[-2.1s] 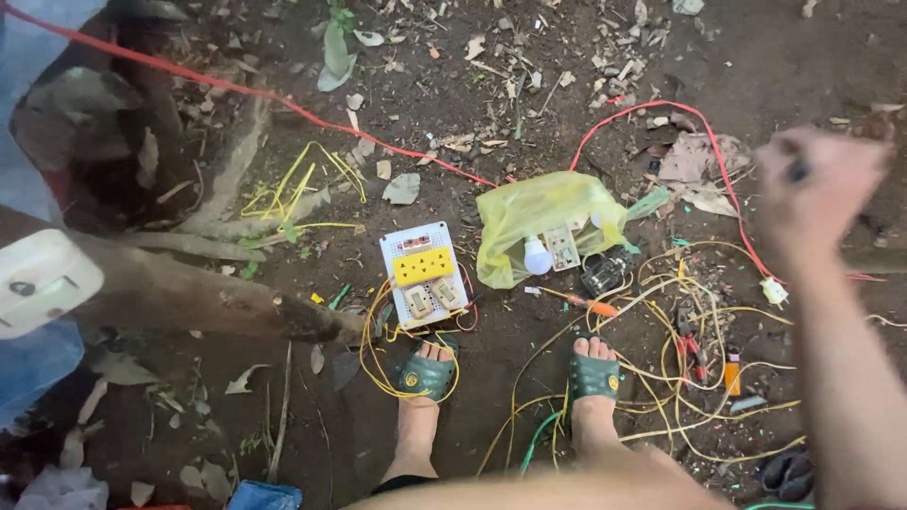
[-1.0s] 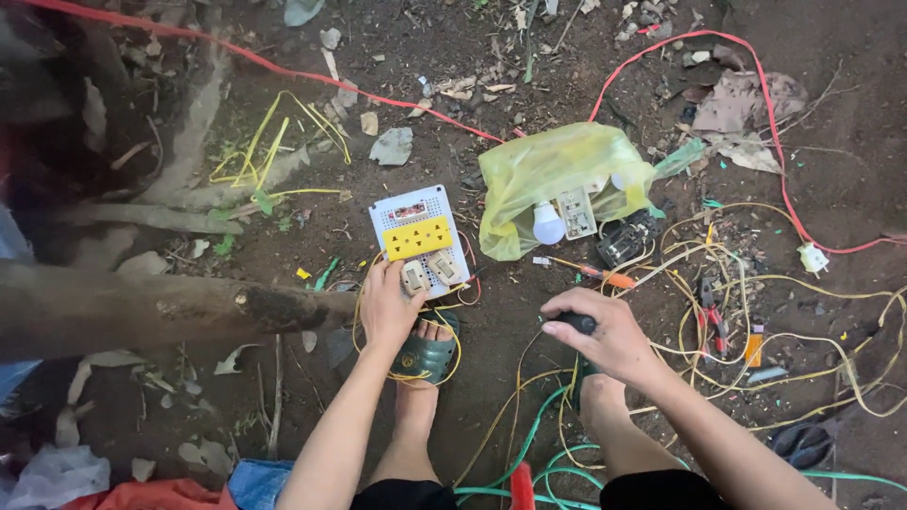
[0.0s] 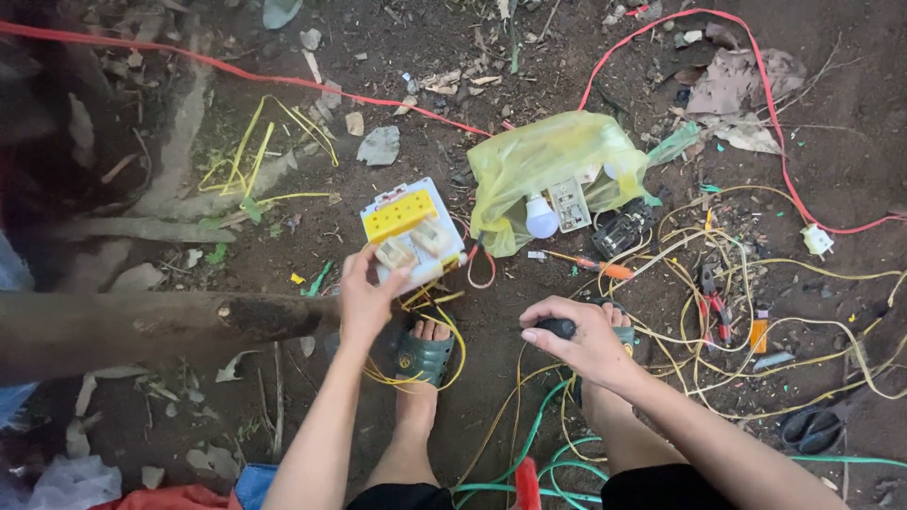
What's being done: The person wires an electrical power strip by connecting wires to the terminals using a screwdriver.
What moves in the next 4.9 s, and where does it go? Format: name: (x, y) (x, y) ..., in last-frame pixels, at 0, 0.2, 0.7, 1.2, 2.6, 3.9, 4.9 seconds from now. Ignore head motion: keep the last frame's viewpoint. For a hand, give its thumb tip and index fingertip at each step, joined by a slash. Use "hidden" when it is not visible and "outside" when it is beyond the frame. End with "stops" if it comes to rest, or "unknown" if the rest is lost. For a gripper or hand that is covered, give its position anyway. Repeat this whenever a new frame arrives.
white electrical board with yellow socket strip and attached wires: (411, 234) (406, 224) (408, 226) (407, 226) (428, 232) (456, 223) (469, 214)
black-handled screwdriver: (554, 327) (553, 327) (498, 287) (448, 262) (492, 285) (493, 276) (545, 285)
left hand: (408, 274)/(380, 248) (395, 253)/(371, 235) (390, 247)/(374, 239) (392, 245)/(379, 240) (426, 283)/(414, 268) (467, 266)/(464, 260) (480, 271)/(468, 264)
right hand: (528, 336)/(524, 326) (528, 335)/(524, 326) (487, 303)/(479, 283) (443, 274)/(437, 261) (491, 290)/(480, 284) (488, 281)/(482, 267) (495, 250)/(491, 238)

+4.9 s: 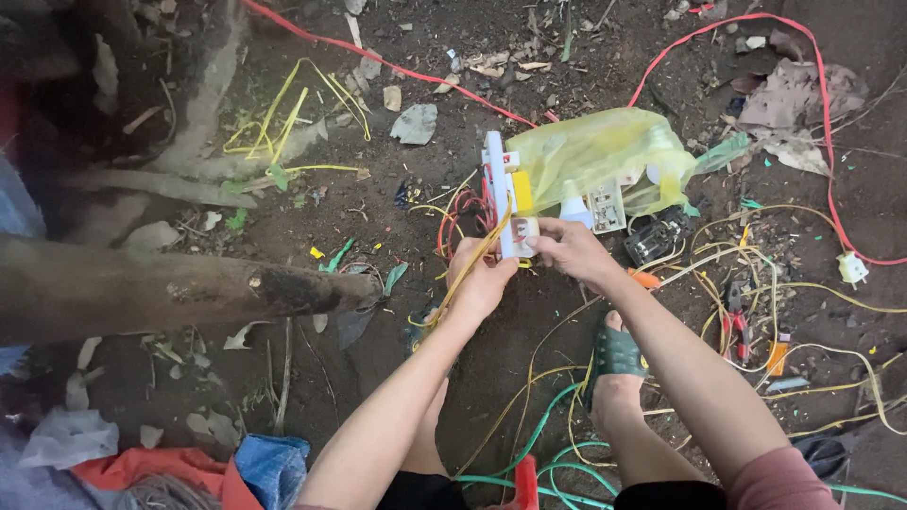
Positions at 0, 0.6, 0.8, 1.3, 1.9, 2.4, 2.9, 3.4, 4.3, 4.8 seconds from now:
white electrical board with yellow socket strip and attached wires: (509, 200) (512, 197) (510, 195) (498, 207) (489, 227) (485, 231) (475, 233) (471, 233) (455, 235) (467, 232)
black-handled screwdriver: (578, 282) (574, 281) (575, 282) hidden hidden hidden hidden hidden (523, 291) (530, 267)
left hand: (514, 261)/(500, 252) (507, 262)/(495, 247) (504, 261)/(494, 248) (494, 275)/(486, 251) (482, 277)/(471, 264) (476, 283)/(471, 271) (464, 277)/(459, 263) (460, 276)/(455, 268) (429, 271)/(431, 265) (438, 264)/(441, 261)
right hand: (531, 241)/(526, 227) (533, 242)/(526, 230) (531, 242)/(525, 229) (516, 255)/(520, 230) (491, 286)/(507, 253) (493, 283)/(506, 258) (490, 285)/(494, 245) (490, 297)/(495, 248) (552, 289)/(533, 285) (530, 299)/(521, 279)

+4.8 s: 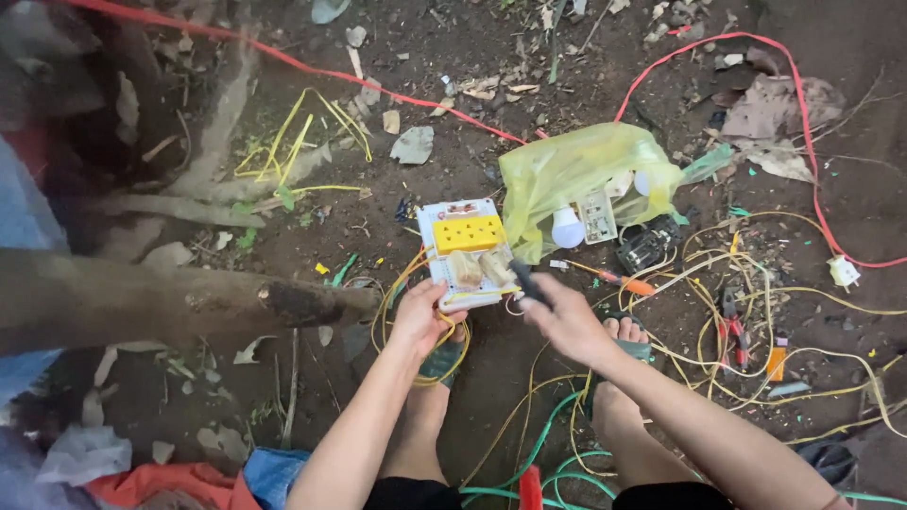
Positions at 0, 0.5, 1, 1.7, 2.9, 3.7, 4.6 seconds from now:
white electrical board with yellow socket strip and attached wires: (468, 251) (475, 239) (465, 241) (461, 231) (470, 218) (472, 234) (500, 281)
black-handled screwdriver: (526, 280) (559, 256) (509, 239) (483, 229) (541, 238) (506, 255) (555, 295)
left hand: (441, 282)/(444, 280) (448, 268)/(447, 264) (465, 293)/(447, 268) (464, 283)/(446, 261) (469, 240)/(470, 237) (467, 260)/(474, 236) (500, 282)/(530, 254)
right hand: (527, 311)/(518, 292) (546, 283)/(552, 280) (499, 276)/(521, 265) (490, 255)/(499, 244) (514, 248)/(511, 239) (494, 266)/(499, 260) (532, 289)/(526, 305)

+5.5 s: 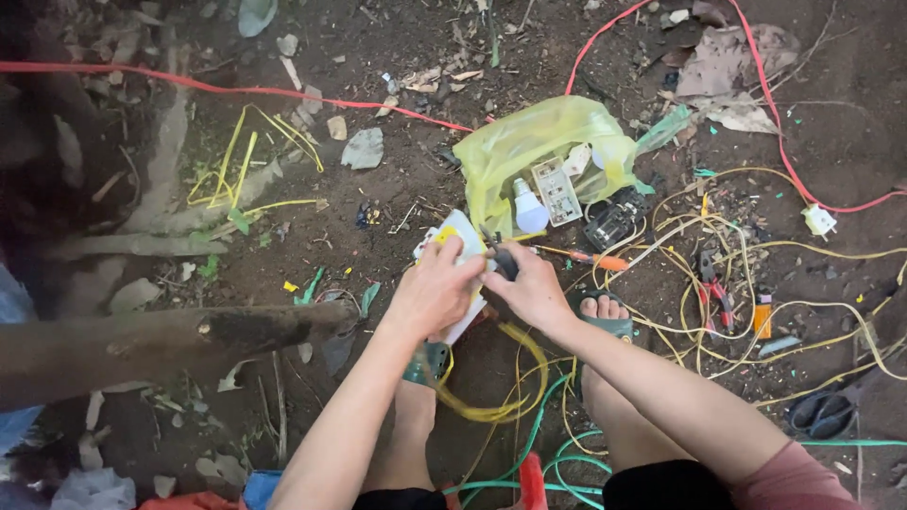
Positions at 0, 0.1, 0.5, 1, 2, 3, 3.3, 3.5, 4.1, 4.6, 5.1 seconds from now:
white electrical board with yellow socket strip and attached wires: (456, 273) (458, 272) (464, 271) (469, 278) (443, 269) stops
black-handled screwdriver: (500, 258) (502, 257) (490, 246) (525, 265) (508, 292) (483, 312) (478, 314) (482, 317) (486, 325) (506, 299) (482, 318)
left hand: (468, 282)/(475, 271) (461, 287)/(472, 268) (456, 286)/(472, 256) (454, 315)/(414, 285) (413, 324)/(410, 301) (446, 321)/(438, 302) (449, 314)/(437, 298) (458, 308)/(440, 294) (447, 301)/(441, 299) (426, 299)/(425, 300) (433, 309)/(425, 298)
right hand: (481, 279)/(489, 255) (481, 277)/(487, 254) (485, 265)/(483, 250) (509, 283)/(506, 261) (498, 303)/(500, 288) (486, 328)/(476, 300) (483, 331)/(471, 306) (488, 333)/(477, 308) (503, 335)/(487, 289) (501, 317)/(496, 297) (483, 329)/(468, 304)

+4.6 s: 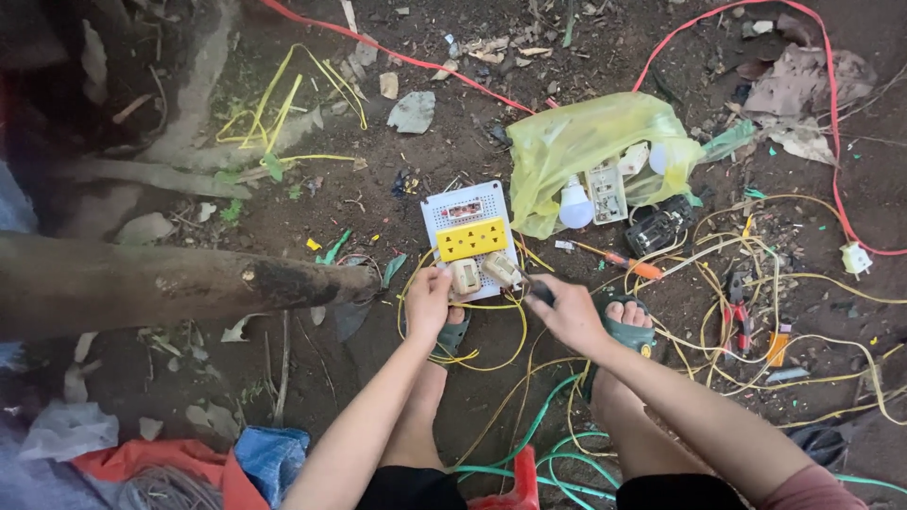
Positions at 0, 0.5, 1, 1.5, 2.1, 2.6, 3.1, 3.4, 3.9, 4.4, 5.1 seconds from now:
white electrical board with yellow socket strip and attached wires: (471, 242) (479, 242) (495, 197) (496, 168) (477, 229) (467, 234) (465, 238) (469, 235) (486, 255) stops
black-handled screwdriver: (537, 289) (511, 305) (535, 254) (555, 185) (512, 297) (516, 376) (556, 277) (553, 265) (579, 339) (572, 343) (547, 326)
left hand: (452, 276)/(447, 277) (457, 287)/(447, 274) (465, 231)/(458, 199) (487, 204)/(483, 187) (472, 240)/(450, 236) (451, 255)/(453, 255) (439, 253)/(431, 249) (440, 262)/(433, 251) (445, 316)/(439, 258) (447, 321)/(443, 274) (446, 326)/(448, 280)
right hand: (529, 307)/(526, 285) (510, 316)/(499, 289) (517, 259)/(530, 200) (540, 212)/(545, 152) (522, 309)/(500, 270) (538, 383)/(510, 353) (537, 287)/(533, 274) (534, 274)/(529, 264) (578, 369)/(573, 305) (580, 372)/(573, 326) (571, 351)/(544, 317)

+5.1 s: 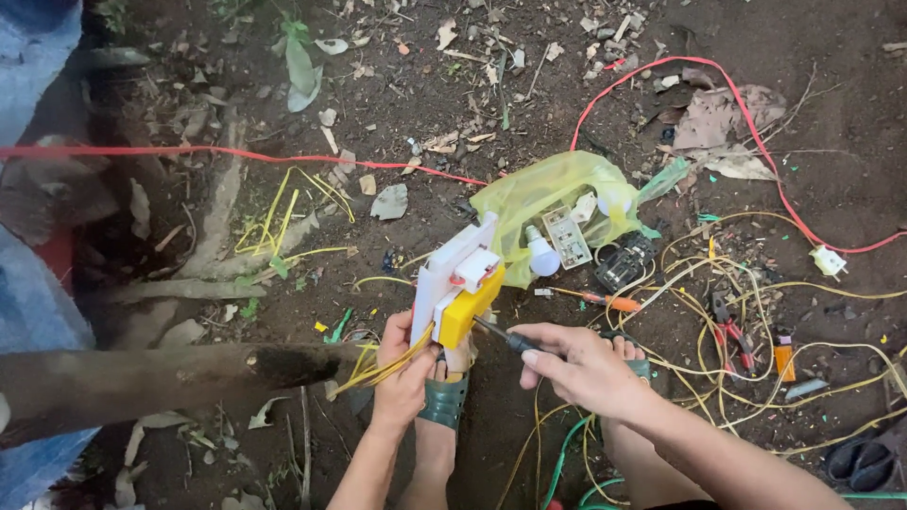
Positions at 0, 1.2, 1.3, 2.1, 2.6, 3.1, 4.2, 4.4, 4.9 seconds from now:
white electrical board with yellow socket strip and attached wires: (459, 290) (464, 298) (465, 300) (466, 303) (472, 305) (475, 309) (473, 310) (479, 316) (479, 317)
black-handled screwdriver: (513, 340) (513, 337) (516, 338) (517, 333) (522, 341) (534, 365) (525, 341) (527, 348) (525, 333)
left hand: (431, 355)/(428, 316) (435, 351)/(435, 313) (436, 352)/(438, 314) (439, 353)/(444, 315) (441, 354)/(448, 315) (447, 359)/(452, 315) (452, 353)/(457, 320) (458, 354)/(465, 321) (448, 354)/(446, 321)
right hand: (535, 358)/(512, 334) (537, 347)/(516, 331) (537, 352)/(516, 335) (530, 349)/(521, 320) (532, 356)/(513, 340) (531, 356)/(514, 364) (530, 351)/(525, 331) (542, 353)/(538, 375) (521, 350)/(525, 324)

